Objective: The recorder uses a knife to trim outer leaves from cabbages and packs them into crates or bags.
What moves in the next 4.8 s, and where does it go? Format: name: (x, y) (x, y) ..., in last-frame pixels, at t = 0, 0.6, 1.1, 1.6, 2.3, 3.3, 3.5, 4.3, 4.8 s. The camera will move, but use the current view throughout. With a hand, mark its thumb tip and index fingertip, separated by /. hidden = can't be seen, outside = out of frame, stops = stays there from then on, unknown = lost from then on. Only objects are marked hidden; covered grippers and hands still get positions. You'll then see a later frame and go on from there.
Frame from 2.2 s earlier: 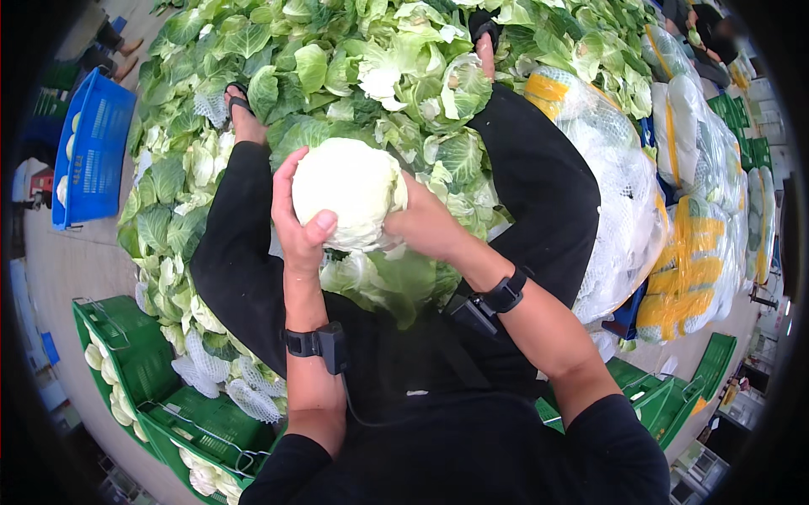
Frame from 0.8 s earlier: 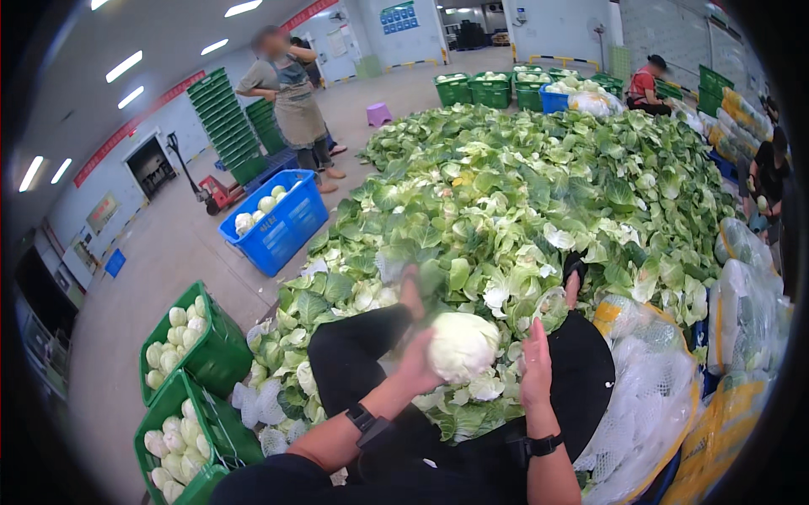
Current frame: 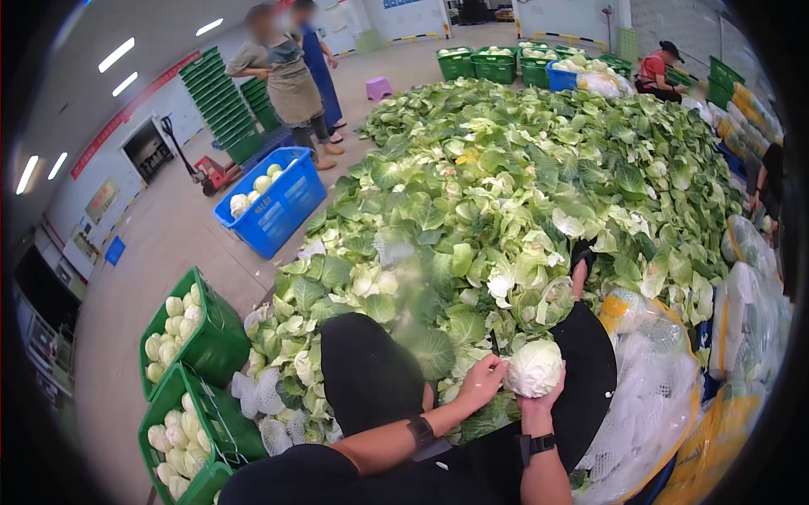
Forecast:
pale white cabbage: (535, 369) (525, 360) (533, 363) (572, 389) hidden hidden hidden hidden hidden
left hand: (506, 363)/(502, 367) (433, 326)/(434, 311) (455, 428)/(463, 361) (561, 361)/(571, 357) (534, 336)/(536, 338) (558, 374)/(563, 353) (563, 373)/(569, 353) (578, 362)/(582, 347) (576, 369)/(583, 351)
right hand: (564, 362)/(545, 346) (556, 357)/(537, 336) (568, 355)/(547, 337) (598, 399)/(597, 369) unknown

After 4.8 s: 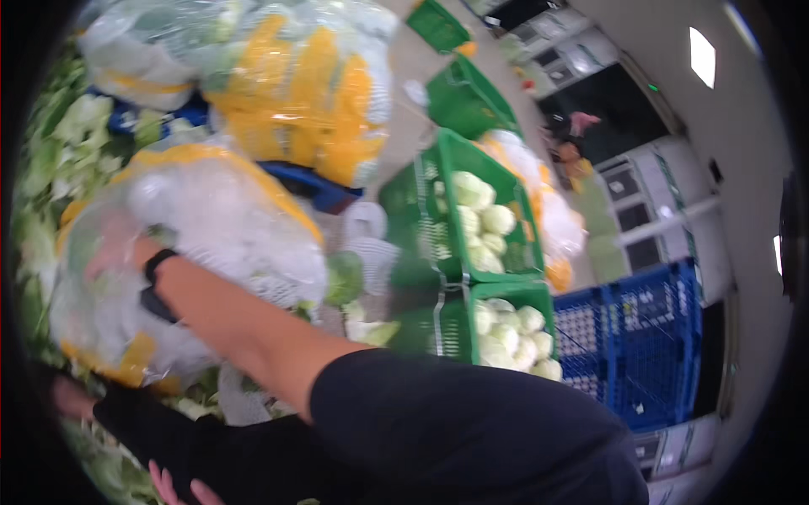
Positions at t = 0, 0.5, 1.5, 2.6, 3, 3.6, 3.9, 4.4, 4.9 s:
green cabbage: (96, 246) (176, 266) outside (297, 290) (379, 226) (197, 403) outside outside outside
white foam net sleeve: hidden (154, 270) outside (241, 410) (152, 293) hidden hidden hidden hidden
dark green cabbage leaf: hidden hidden hidden (218, 277) (327, 175) (80, 353) hidden hidden hidden
left hand: (195, 471)/(162, 456) (214, 438)/(171, 432) outside (182, 432)/(193, 427) (196, 289)/(168, 270) outside outside outside outside
right hand: (96, 262)/(110, 205) (211, 250)/(186, 251) (259, 494)/(253, 490) (310, 343)/(272, 319) (320, 266)/(332, 225) (227, 380)/(153, 361) unknown

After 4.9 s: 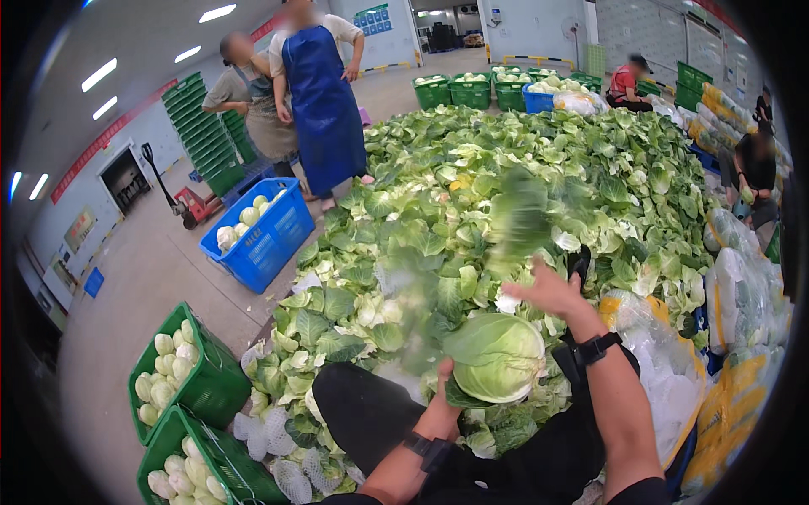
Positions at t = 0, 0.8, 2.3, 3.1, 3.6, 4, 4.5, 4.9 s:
green cabbage: (497, 357) (565, 327) (451, 322) (509, 347) (496, 346) (493, 343) (496, 341) (505, 346)
large light green cabbage leaf: hidden hidden hidden hidden hidden hidden (467, 392) (500, 383)
left hand: (460, 357)/(488, 342) (498, 405)/(502, 384) (408, 339)/(441, 309) (467, 328)/(503, 329) (449, 332)/(486, 322) (445, 332)/(480, 319) (440, 330)/(490, 322) (461, 334)/(496, 326)
right hand: (521, 283)/(534, 280) (595, 336)/(575, 319) (534, 304)/(533, 295) (532, 344)/(530, 307) (537, 333)/(538, 327) (515, 321)/(519, 306) (500, 401)/(481, 394) (488, 401)/(498, 375)

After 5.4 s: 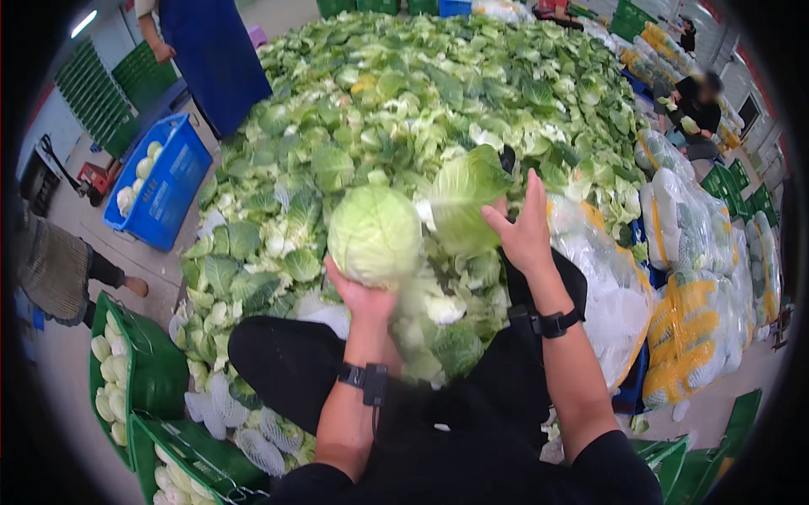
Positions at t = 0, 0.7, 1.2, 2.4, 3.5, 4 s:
green cabbage: (375, 236) (411, 255) (396, 265) (397, 252) (426, 254) (434, 255)
large light green cabbage leaf: (468, 199) (428, 151) stops
left hand: (323, 259)/(360, 225) (361, 249)/(398, 232) (339, 255)/(374, 230) (341, 252)/(376, 227) (370, 253)/(418, 239) (384, 277)/(407, 268)
right hand: (490, 207)/(532, 173) (453, 250)/(455, 233) (437, 277)/(444, 264) (408, 355)/(392, 346) (472, 317)/(487, 253) (455, 285)/(481, 247)

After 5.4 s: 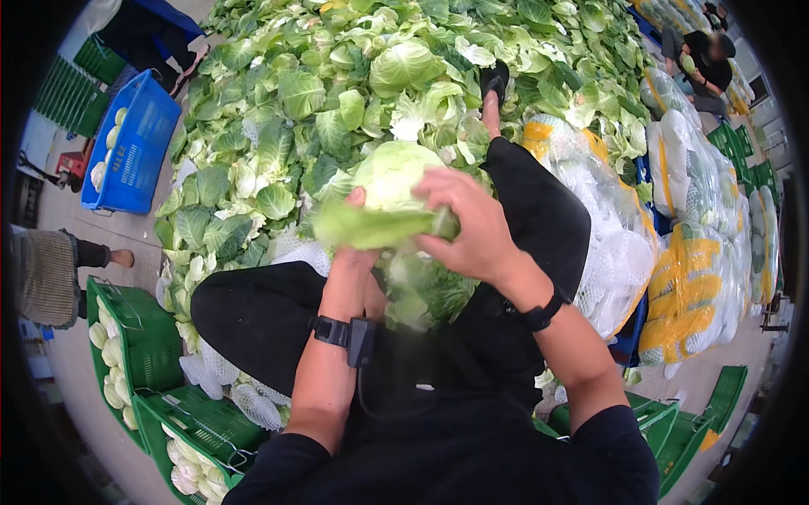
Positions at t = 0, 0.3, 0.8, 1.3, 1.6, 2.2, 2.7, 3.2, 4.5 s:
green cabbage: (399, 189) (373, 177) (368, 178) (326, 169) (330, 183) (355, 202) (355, 204) (339, 202) (390, 214)
dark-bladed knife: hidden hidden hidden (430, 212) (455, 176) (395, 161) (378, 133) (403, 204) hidden
curled light green cabbage leaf: (379, 226) (399, 315) (471, 111) hidden hidden hidden hidden hidden hidden
left hand: (358, 186)/(389, 173) (318, 181)/(362, 160) (300, 190)/(352, 165) (280, 186)/(318, 163) (294, 192)/(323, 182) (328, 203)/(348, 204) (328, 204)/(347, 206) (307, 213)/(334, 196) (343, 200)/(384, 176)
right hand: (418, 237)/(425, 200) (438, 299)/(432, 272) (397, 200)/(411, 169) (430, 238)/(446, 236) (467, 204)/(480, 199) (404, 198)/(418, 185) (383, 176)/(391, 170) (422, 220)/(431, 216) (443, 257)/(436, 228)

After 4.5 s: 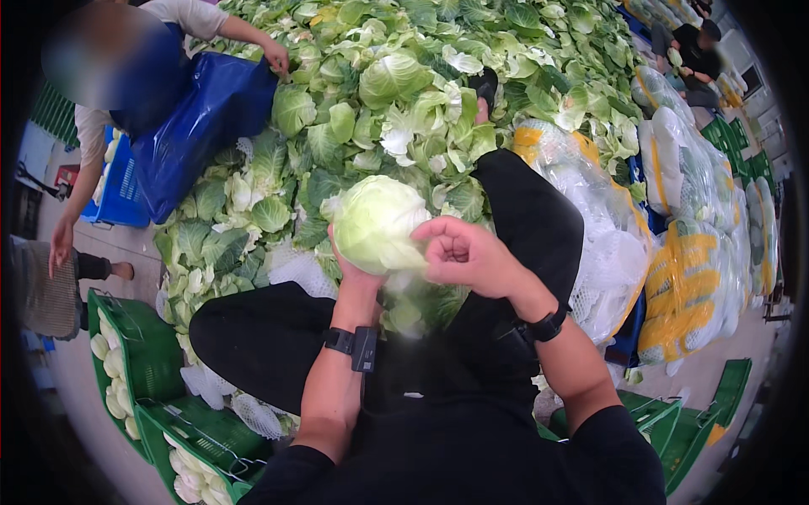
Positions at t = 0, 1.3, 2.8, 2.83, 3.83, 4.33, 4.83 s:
green cabbage: (380, 225) (371, 204) (362, 197) (363, 198) (390, 198) (358, 175) (378, 190)
left hand: (334, 212)/(374, 187) (309, 212)/(357, 181) (300, 209)/(349, 176) (302, 208)/(351, 176) (331, 202)/(390, 177) (301, 214)/(346, 166) (318, 196)/(367, 173)
right hand: (430, 265)/(422, 237) (446, 277)/(433, 267) (393, 244)/(408, 192) (393, 245)/(408, 193) (439, 229)/(430, 221) (426, 190)/(459, 138) (403, 200)/(412, 180)

